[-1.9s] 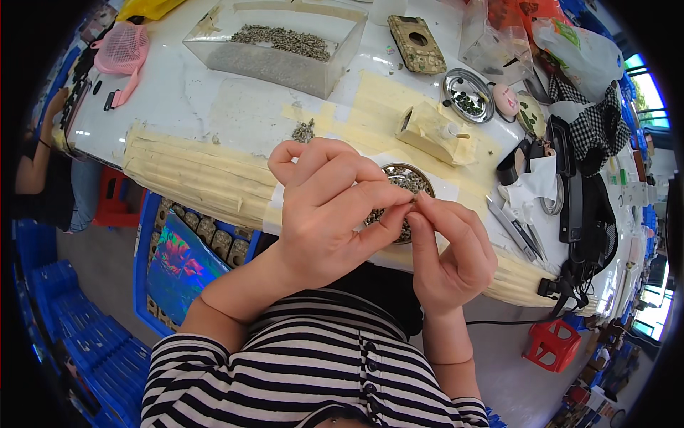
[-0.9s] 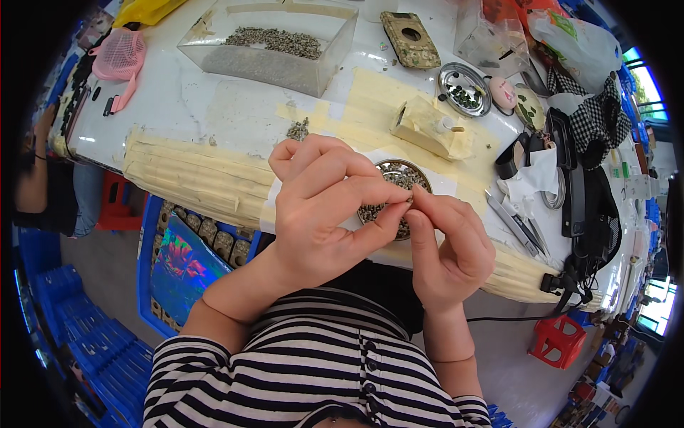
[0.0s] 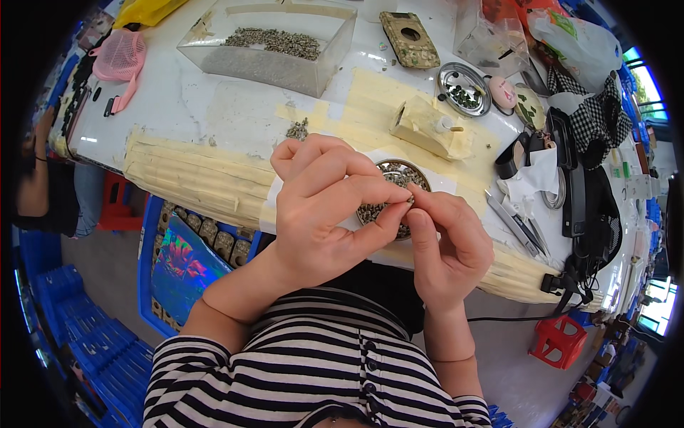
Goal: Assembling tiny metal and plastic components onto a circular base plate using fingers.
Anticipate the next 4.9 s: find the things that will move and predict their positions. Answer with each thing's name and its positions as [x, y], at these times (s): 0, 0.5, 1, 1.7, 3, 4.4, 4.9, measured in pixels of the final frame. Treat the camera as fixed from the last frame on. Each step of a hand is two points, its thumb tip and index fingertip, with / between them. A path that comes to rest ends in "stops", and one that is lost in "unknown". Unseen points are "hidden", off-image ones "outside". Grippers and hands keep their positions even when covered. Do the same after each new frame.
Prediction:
tiny metal and plastic component: [411, 199] [415, 201] [419, 205] [417, 200] [409, 178] [399, 176] [394, 176]
glue applicator needle with tan handle: [455, 129] [455, 129] [455, 129] [455, 129] [455, 129] [456, 168] [479, 126]
left hand: [388, 206]/[396, 195] [389, 205]/[402, 195] [394, 207]/[406, 197] [393, 203]/[404, 193] [383, 180]/[390, 171] [381, 184]/[390, 169] [378, 184]/[383, 170]
right hand: [403, 211]/[413, 185] [403, 213]/[405, 191] [415, 212]/[414, 199] [413, 214]/[428, 198] [468, 160]/[480, 143] [456, 166]/[462, 167] [486, 128]/[497, 132]

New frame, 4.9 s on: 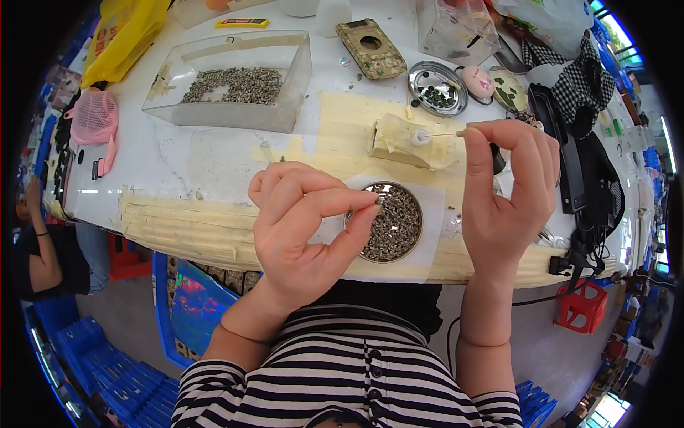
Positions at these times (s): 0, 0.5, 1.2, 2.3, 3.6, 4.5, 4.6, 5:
tiny metal and plastic component: [378, 201] [380, 211] [385, 207] stops
glue applicator needle with tan handle: [455, 134] [436, 136] stops
left hand: [365, 211]/[365, 200] [369, 217]/[371, 206] [370, 213]/[372, 202] [369, 220]/[377, 208] [369, 215]/[370, 204] stops
right hand: [463, 133]/[475, 136] [376, 217]/[380, 211] [380, 216]/[384, 197] [379, 224]/[374, 205] [383, 222]/[394, 202] [376, 226]/[388, 206] [377, 226]/[388, 206] [379, 223]/[393, 205]

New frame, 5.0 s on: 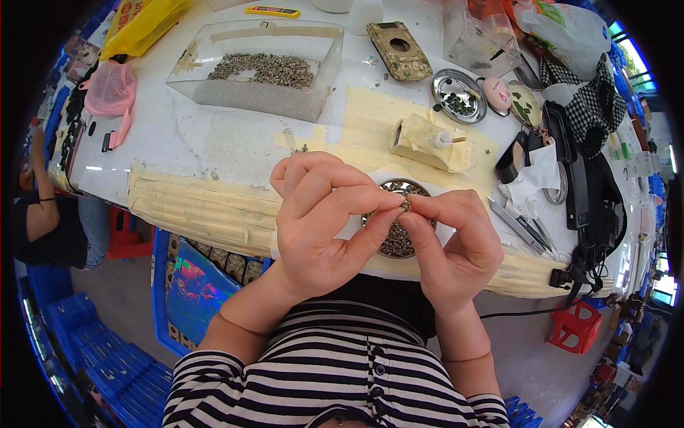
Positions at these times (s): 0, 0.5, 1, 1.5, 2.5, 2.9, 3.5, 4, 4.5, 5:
tiny metal and plastic component: [405, 204] [404, 205] [406, 202] [392, 204] [388, 204] [389, 202] [399, 221] [392, 209] stops
left hand: [387, 211]/[392, 199] [388, 211]/[395, 199] [388, 209]/[392, 197] [377, 209]/[381, 200] [376, 209]/[382, 199] [373, 208]/[379, 198] [383, 223]/[392, 213] [380, 216]/[385, 205] [384, 218]/[393, 209] [379, 214]/[386, 205]
right hand: [396, 218]/[412, 201] [393, 219]/[409, 200] [397, 218]/[414, 199] [388, 217]/[408, 195] [388, 229]/[405, 205] [391, 223]/[403, 200] [392, 229]/[403, 211] [389, 227]/[405, 202] [397, 230]/[412, 213] [391, 226]/[404, 199]

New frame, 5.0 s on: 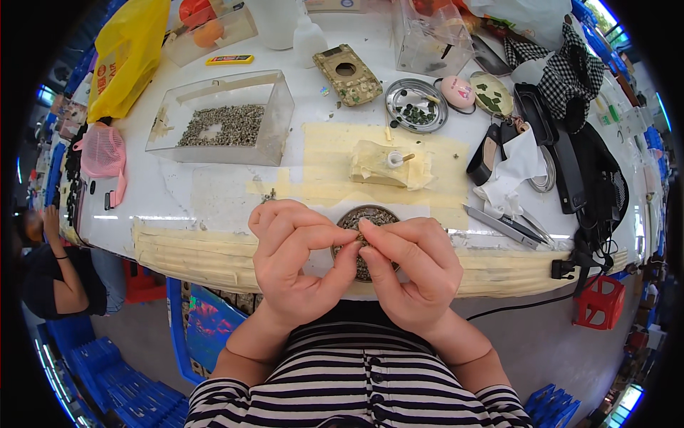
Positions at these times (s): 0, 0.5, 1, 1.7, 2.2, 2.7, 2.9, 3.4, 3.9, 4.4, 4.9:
right hand: [359, 252]/[362, 227] [359, 255]/[364, 238] [357, 258]/[363, 236] [360, 256]/[368, 242] [363, 252]/[370, 238] [358, 255]/[363, 236] [361, 252]/[365, 232] [363, 253]/[373, 236] [360, 252]/[362, 231] [359, 255]/[368, 239] [361, 253]/[367, 234]

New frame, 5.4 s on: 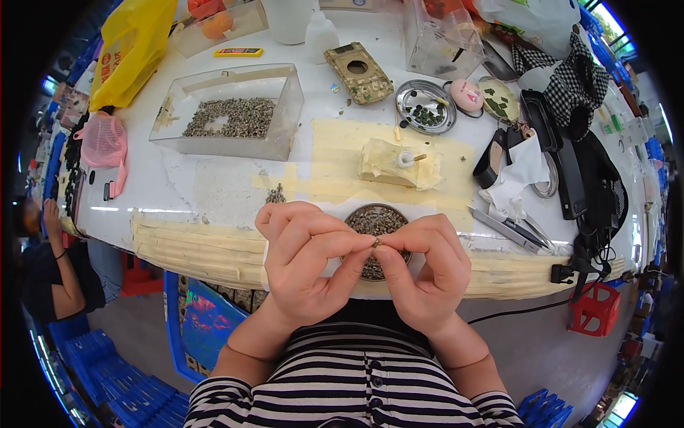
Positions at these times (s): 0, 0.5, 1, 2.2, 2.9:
tiny metal and plastic component: [377, 243] [368, 232] [375, 239] [372, 238] [371, 234]
right hand: [372, 250]/[383, 238] [368, 251]/[372, 228] [366, 250]/[379, 239] [371, 249]/[376, 231] [370, 252]/[374, 232]

